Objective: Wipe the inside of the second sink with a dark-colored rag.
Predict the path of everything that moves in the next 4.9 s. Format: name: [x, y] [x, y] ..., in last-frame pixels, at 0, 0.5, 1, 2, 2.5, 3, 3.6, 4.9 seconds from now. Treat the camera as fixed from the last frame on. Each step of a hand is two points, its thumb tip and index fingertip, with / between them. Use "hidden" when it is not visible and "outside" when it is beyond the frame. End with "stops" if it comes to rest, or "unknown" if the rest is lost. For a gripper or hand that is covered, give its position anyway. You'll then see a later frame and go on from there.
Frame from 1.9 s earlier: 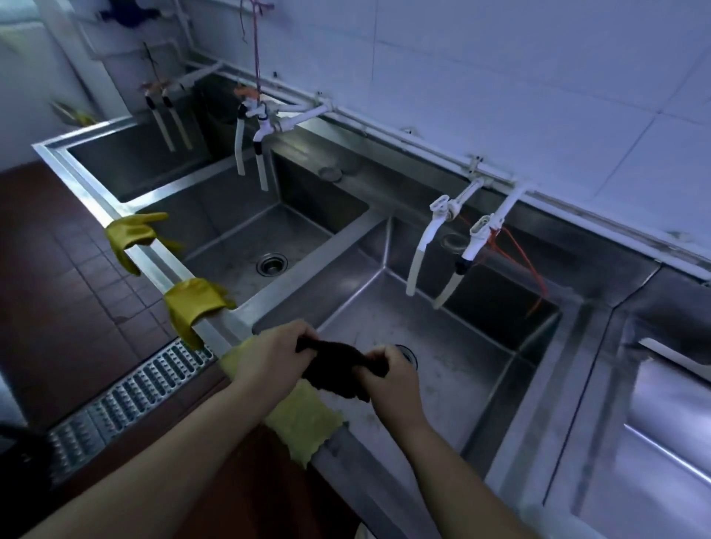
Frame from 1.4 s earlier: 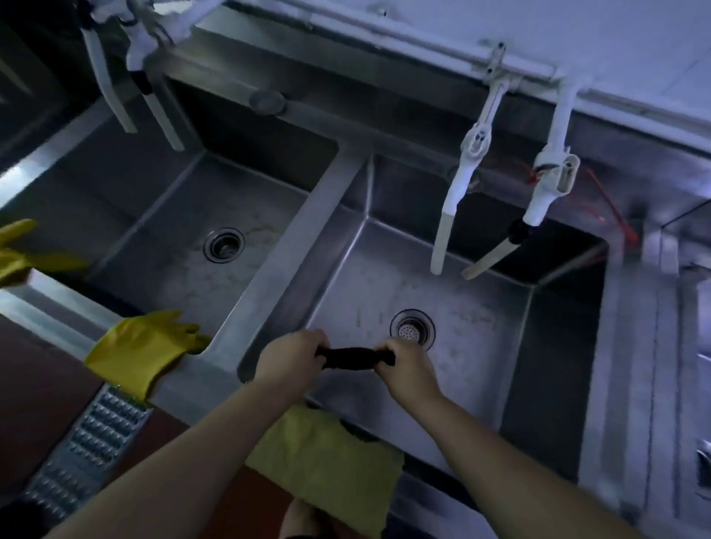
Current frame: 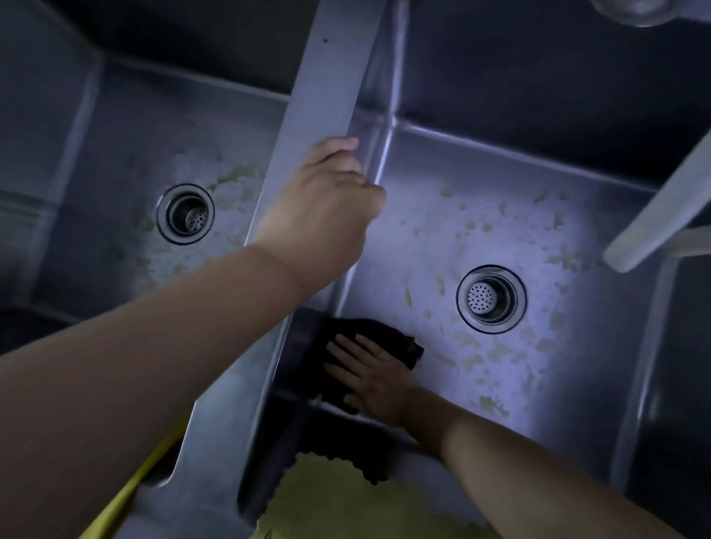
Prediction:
dark brown rag: [367, 358] [412, 193] [423, 180] [421, 356] [449, 201] [495, 198] [614, 232] [412, 177]
left hand: [334, 215]/[355, 221] [349, 199]/[363, 215] [344, 194]/[358, 212] [401, 275]/[404, 265] [424, 329]/[403, 263] [413, 319]/[403, 268] [432, 342]/[409, 269] [430, 338]/[406, 266]
right hand: [351, 402]/[335, 367] [376, 222]/[381, 182] [391, 199]/[401, 160] [390, 364]/[389, 338] [422, 208]/[429, 172] [471, 199]/[484, 162] [598, 225]/[634, 200] [388, 186]/[390, 147]

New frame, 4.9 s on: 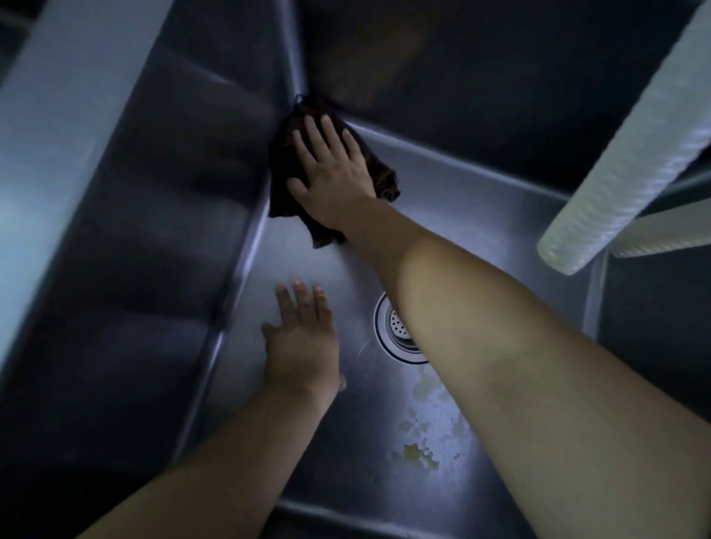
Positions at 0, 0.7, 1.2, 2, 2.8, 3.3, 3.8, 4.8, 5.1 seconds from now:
dark brown rag: [324, 172] [525, 246] [501, 333] [401, 307] [429, 375] [434, 360] [434, 363] [506, 344] [427, 428]
left hand: [344, 372]/[313, 280] [344, 380]/[313, 283] [347, 381]/[316, 281] [282, 330]/[284, 282] [359, 347]/[398, 302] [363, 351]/[404, 298] [373, 339]/[402, 299] [363, 355]/[391, 285] [298, 368]/[307, 296]
right hand: [294, 181]/[297, 134] [488, 236]/[507, 199] [463, 334]/[482, 297] [366, 309]/[388, 264] [392, 358]/[405, 355] [385, 346]/[398, 309] [400, 352]/[407, 350] [463, 352]/[487, 310] [389, 455]/[401, 395]

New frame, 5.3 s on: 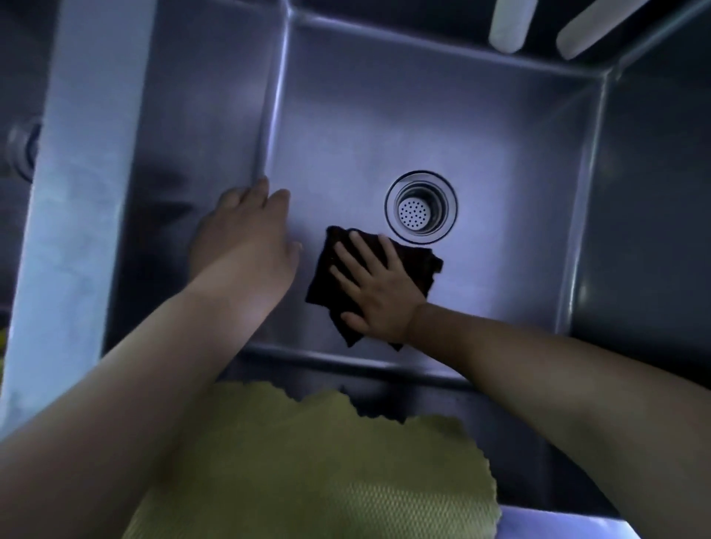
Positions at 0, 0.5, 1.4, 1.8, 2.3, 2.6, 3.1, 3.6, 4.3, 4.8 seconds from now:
dark brown rag: [372, 283] [381, 322] [509, 278] [485, 330] [529, 273] [549, 167] [523, 258] [360, 386] [473, 393] [532, 400]
left hand: [292, 233]/[282, 183] [315, 260]/[305, 194] [343, 289]/[359, 230] [347, 276]/[361, 226] [351, 277]/[356, 228] [346, 285]/[355, 226] [346, 305]/[361, 228] [331, 248]/[320, 244] [317, 262]/[311, 263] [361, 281]/[357, 275]
right hand: [348, 313]/[337, 266] [371, 354]/[349, 325] [476, 273]/[516, 249] [460, 306]/[507, 331] [493, 263]/[541, 249] [521, 173]/[554, 133] [494, 270]/[517, 233] [356, 378]/[352, 372] [483, 401]/[474, 396] [543, 404]/[538, 397]

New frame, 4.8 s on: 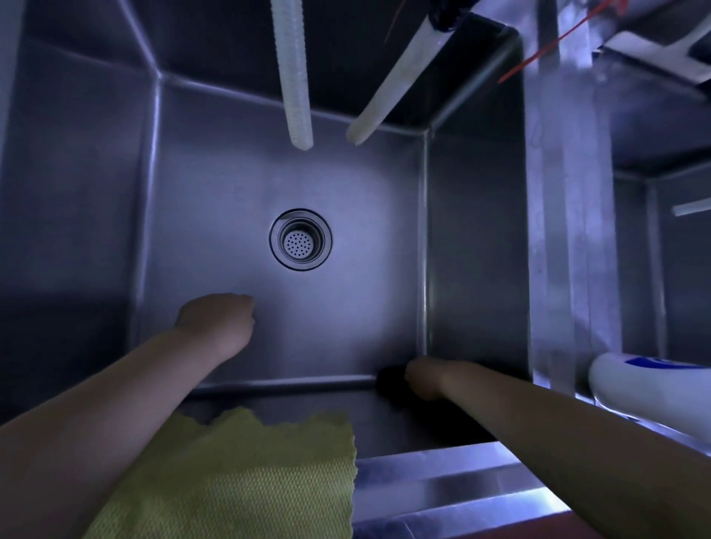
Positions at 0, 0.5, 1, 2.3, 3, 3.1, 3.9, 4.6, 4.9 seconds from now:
dark brown rag: [400, 383] [437, 262] [370, 323] [216, 174] [366, 231] [362, 261] [243, 173] [246, 316] [225, 326]
left hand: [247, 308]/[245, 303] [258, 315]/[258, 300] [231, 313]/[240, 259] [228, 300]/[237, 250] [225, 314]/[238, 254] [222, 309]/[237, 253] [80, 212]/[101, 214] [86, 219]/[99, 222] [92, 224]/[100, 227]
right hand: [406, 384]/[406, 380] [422, 268]/[419, 264] [365, 366]/[357, 339] [193, 198]/[181, 163] [341, 246]/[349, 219] [336, 278]/[341, 249] [219, 189]/[223, 152] [237, 354]/[213, 332] [225, 363]/[193, 344]

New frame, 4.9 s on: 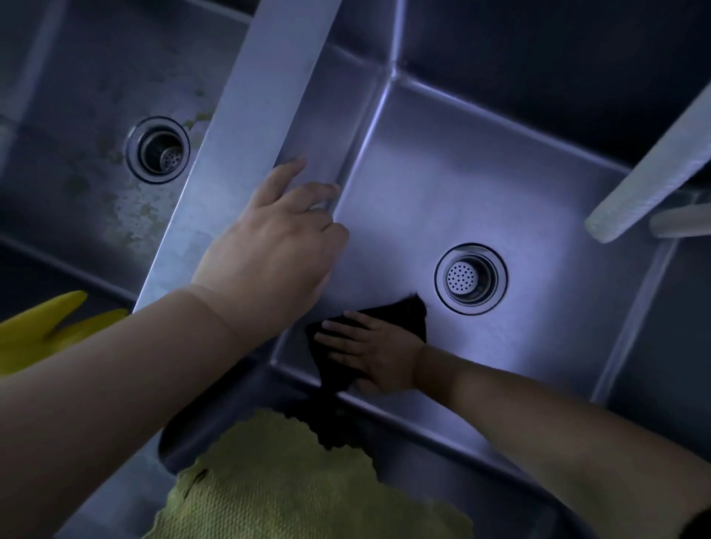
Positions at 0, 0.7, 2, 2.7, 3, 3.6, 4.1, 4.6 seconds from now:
dark brown rag: [364, 342] [426, 144] [419, 345] [445, 387] [532, 353] [622, 222] [575, 344] [478, 424]
left hand: [314, 242]/[319, 245] [324, 248]/[326, 260] [339, 261]/[345, 252] [374, 347]/[366, 344] [418, 338]/[424, 329] [418, 324]/[429, 307] [429, 353]/[425, 333] [336, 469]/[351, 401]
right hand: [353, 379]/[333, 347] [391, 159]/[403, 115] [380, 365]/[387, 328] [419, 417]/[411, 384] [498, 376]/[496, 339] [585, 229]/[615, 193] [549, 351]/[567, 321] [480, 434]/[478, 389]

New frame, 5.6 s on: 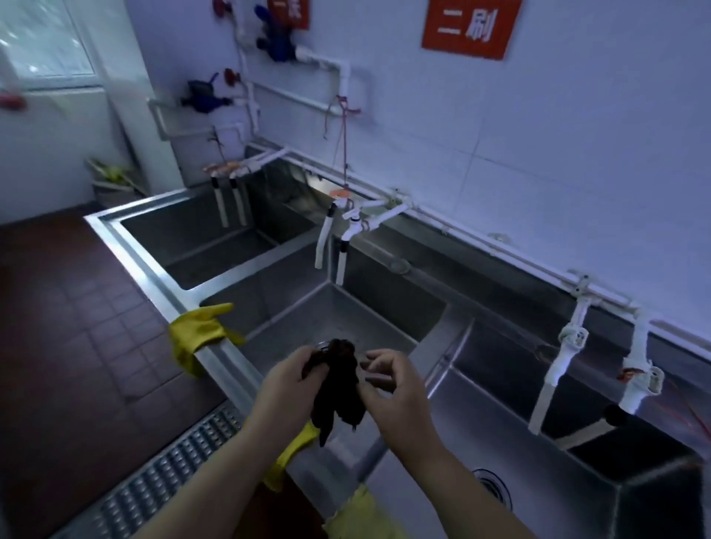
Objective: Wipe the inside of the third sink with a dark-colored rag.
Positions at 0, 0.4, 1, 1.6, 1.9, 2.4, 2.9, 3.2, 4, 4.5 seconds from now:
dark brown rag: [336, 387] [210, 353] [229, 290] [271, 286] [274, 319] [272, 364] [276, 349] [313, 313] [250, 356] [305, 314]
left hand: [321, 365]/[329, 371] [196, 334]/[201, 333] [216, 294]/[228, 268] [256, 278]/[261, 279] [263, 319]/[269, 320] [265, 275]/[277, 273] [276, 268]/[280, 272] stops
right hand: [355, 377]/[363, 373] [224, 329]/[226, 305] [231, 280]/[231, 272] [280, 292]/[278, 287] [289, 329]/[284, 325] [269, 364]/[268, 359] [266, 348]/[270, 337] [302, 310]/[311, 300] [232, 362]/[233, 351] [289, 312]/[299, 302]

